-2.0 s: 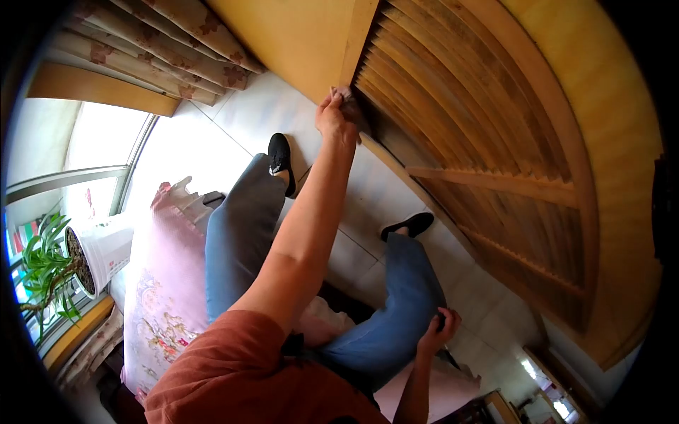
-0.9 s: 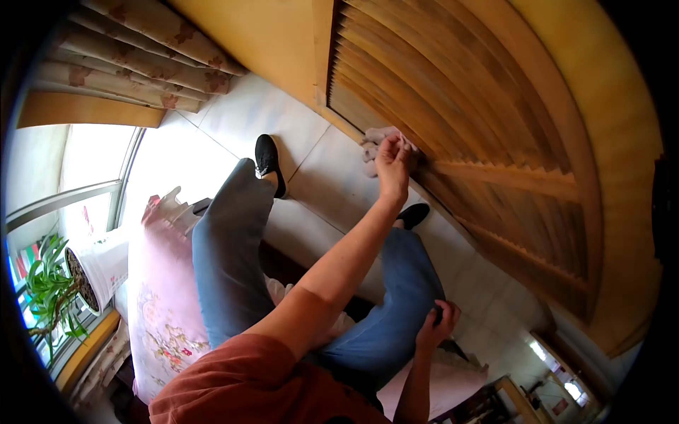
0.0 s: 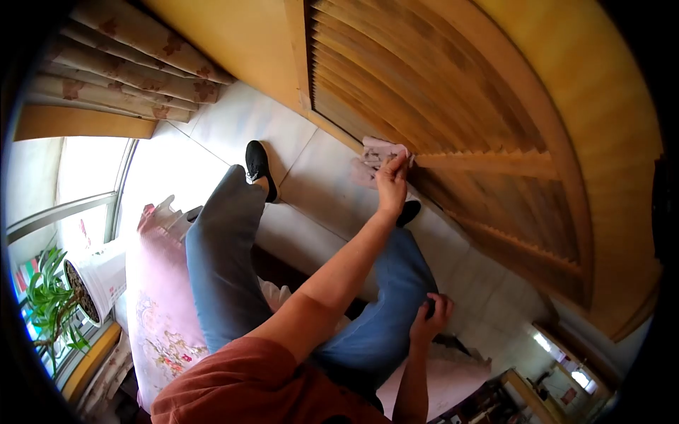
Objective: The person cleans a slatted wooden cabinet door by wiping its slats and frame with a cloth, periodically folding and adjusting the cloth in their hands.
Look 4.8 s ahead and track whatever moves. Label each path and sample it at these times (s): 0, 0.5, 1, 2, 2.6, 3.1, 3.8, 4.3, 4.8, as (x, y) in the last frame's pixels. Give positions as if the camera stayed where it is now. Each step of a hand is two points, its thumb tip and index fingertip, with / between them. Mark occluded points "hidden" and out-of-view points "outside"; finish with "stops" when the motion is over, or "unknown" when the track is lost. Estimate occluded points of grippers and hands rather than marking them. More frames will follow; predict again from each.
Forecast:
pink cleaning cloth: (376, 159) (348, 170) (313, 322) (315, 132) (303, 144) (366, 157) (276, 107) (310, 121) (306, 127)
left hand: (404, 159)/(406, 152) (373, 177)/(379, 175) (324, 316)/(342, 308) (278, 247)/(279, 247) (293, 254)/(293, 254) (282, 251)/(283, 249) (278, 254)/(283, 242) (281, 253)/(283, 250) (280, 254)/(282, 252)
right hand: (427, 303)/(431, 295) (425, 302)/(429, 295) (338, 310)/(347, 288) (333, 114)/(333, 104) (323, 127)/(331, 115) (398, 172)/(400, 148) (303, 94)/(305, 85) (316, 116)/(319, 106) (336, 116)/(336, 106)

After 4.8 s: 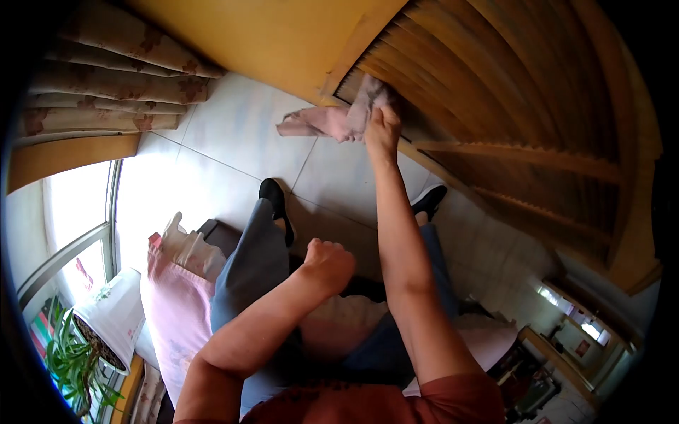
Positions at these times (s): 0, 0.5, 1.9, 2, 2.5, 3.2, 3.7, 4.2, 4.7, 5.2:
pink cleaning cloth: (342, 117) (433, 171) (411, 122) (385, 106) (335, 126) (322, 105) (439, 153) (369, 182) (405, 237) (405, 228)
left hand: (338, 269)/(337, 265) (342, 271)/(338, 266) (336, 273)/(334, 266) (335, 273)/(334, 266) (336, 272)/(335, 268) (332, 274)/(332, 271) (331, 274)/(331, 268) (320, 249)/(323, 238) (395, 237)/(391, 212) (376, 229)/(377, 214)
right hand: (378, 102)/(375, 91) (405, 143)/(416, 129) (386, 123)/(399, 118) (362, 111)/(375, 101) (355, 124)/(354, 108) (337, 101)/(341, 87) (419, 162)/(432, 148) (395, 183)/(406, 168) (408, 243)/(420, 201) (438, 247)/(436, 206)

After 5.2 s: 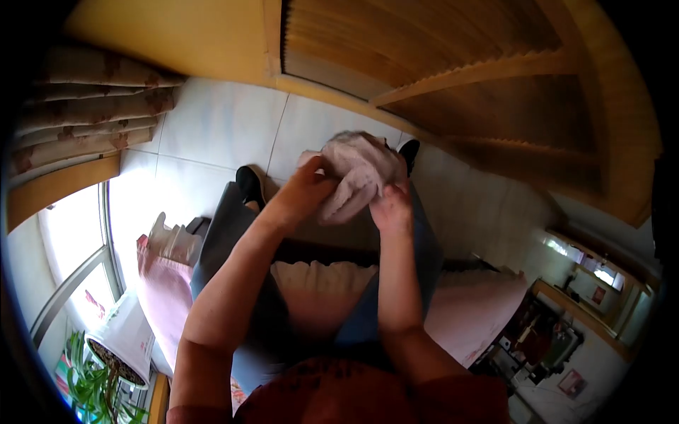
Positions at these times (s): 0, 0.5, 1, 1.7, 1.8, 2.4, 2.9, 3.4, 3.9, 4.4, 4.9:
pink cleaning cloth: (355, 173) (379, 106) (340, 86) (248, 71) (255, 72) (277, 66) (256, 79) (291, 59) (385, 100) (341, 133) (339, 113)
left hand: (328, 180)/(330, 167) (316, 204)/(307, 200) (313, 214)/(304, 207) (281, 222)/(278, 222) (288, 224)/(280, 221) (301, 231)/(292, 224) stops
right hand: (388, 183)/(382, 144) (380, 110)/(394, 96) (352, 95)/(361, 71) (264, 64)/(287, 46) (266, 68)/(282, 46) (290, 74)/(287, 54) (264, 78)/(280, 52) (297, 78)/(289, 52) (372, 114)/(389, 94) (356, 119)/(376, 106) (356, 99)/(376, 91)

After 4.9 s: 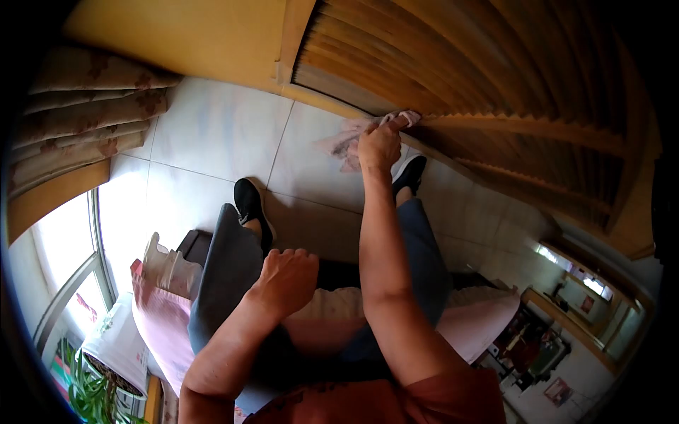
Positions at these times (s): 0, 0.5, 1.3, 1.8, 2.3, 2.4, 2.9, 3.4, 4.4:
pink cleaning cloth: (355, 138) (405, 129) (360, 157) (402, 122) (356, 180) (369, 190) (386, 132) (350, 199) (384, 254)
left hand: (311, 274)/(304, 268) (313, 273)/(307, 267) (310, 272)/(305, 267) (308, 270)/(306, 268) (307, 271)/(306, 267) (306, 272)/(306, 267) (306, 268)/(307, 265) (301, 268)/(302, 262) (375, 247)/(370, 226)
right hand: (376, 123)/(399, 116) (386, 137)/(417, 122) (380, 139)/(406, 125) (381, 133)/(409, 118) (382, 166)/(391, 152) (387, 170)/(399, 153) (394, 135)/(426, 118) (373, 181)/(381, 167) (399, 261)/(403, 244)

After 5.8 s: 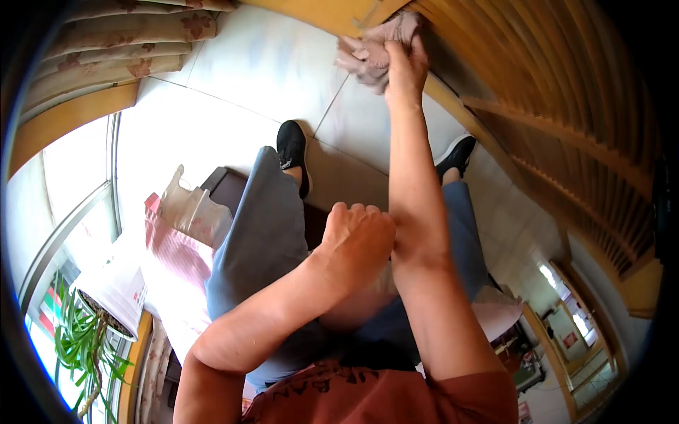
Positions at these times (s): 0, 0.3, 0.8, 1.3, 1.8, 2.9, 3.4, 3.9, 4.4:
pink cleaning cloth: (373, 53) (345, 52) (393, 28) (415, 34) (480, 113) (441, 130) (420, 128) (436, 91) (419, 93)
left hand: (382, 240)/(372, 233) (368, 238)/(367, 234) (381, 241)/(369, 234) (377, 239)/(365, 232) (373, 239)/(365, 234) (368, 239)/(367, 238) (368, 236)/(367, 235) (369, 239)/(366, 235) (366, 243)/(367, 240)
right hand: (391, 34)/(397, 15) (383, 37)/(387, 22) (381, 50)/(397, 25) (406, 59)/(415, 37) (468, 115)/(488, 108) (467, 116)/(493, 113) (450, 115)/(469, 112) (447, 90)/(469, 83) (433, 82)/(457, 75)

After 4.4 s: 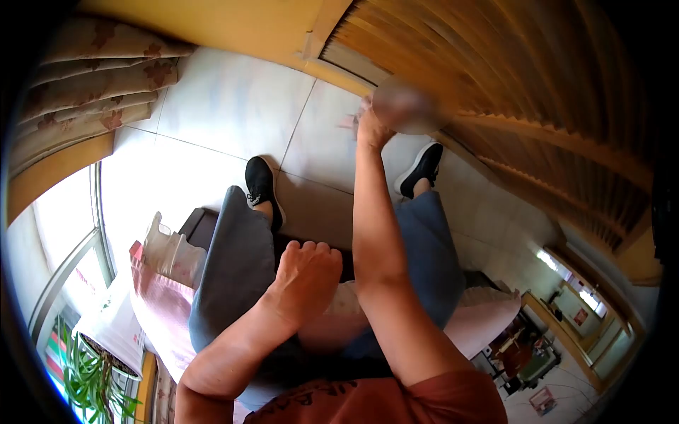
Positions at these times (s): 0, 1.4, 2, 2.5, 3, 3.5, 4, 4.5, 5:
pink cleaning cloth: (366, 112) (339, 68) (321, 89) (338, 170) (404, 248) (369, 190) (364, 170) (360, 154) (356, 140)
left hand: (323, 270)/(324, 267) (312, 269)/(313, 266) (310, 264)/(310, 263) (338, 189)/(303, 148) (379, 210)/(375, 197) (382, 252)/(376, 228) (371, 254)/(364, 233) (362, 263)/(362, 237) (346, 266)/(346, 246)
right hand: (378, 99)/(402, 87) (330, 85)/(334, 72) (318, 96)/(327, 81) (363, 164)/(338, 155) (439, 287)/(432, 238) (411, 155)/(420, 137) (412, 117)/(418, 95) (409, 133)/(441, 107) (404, 132)/(398, 128)

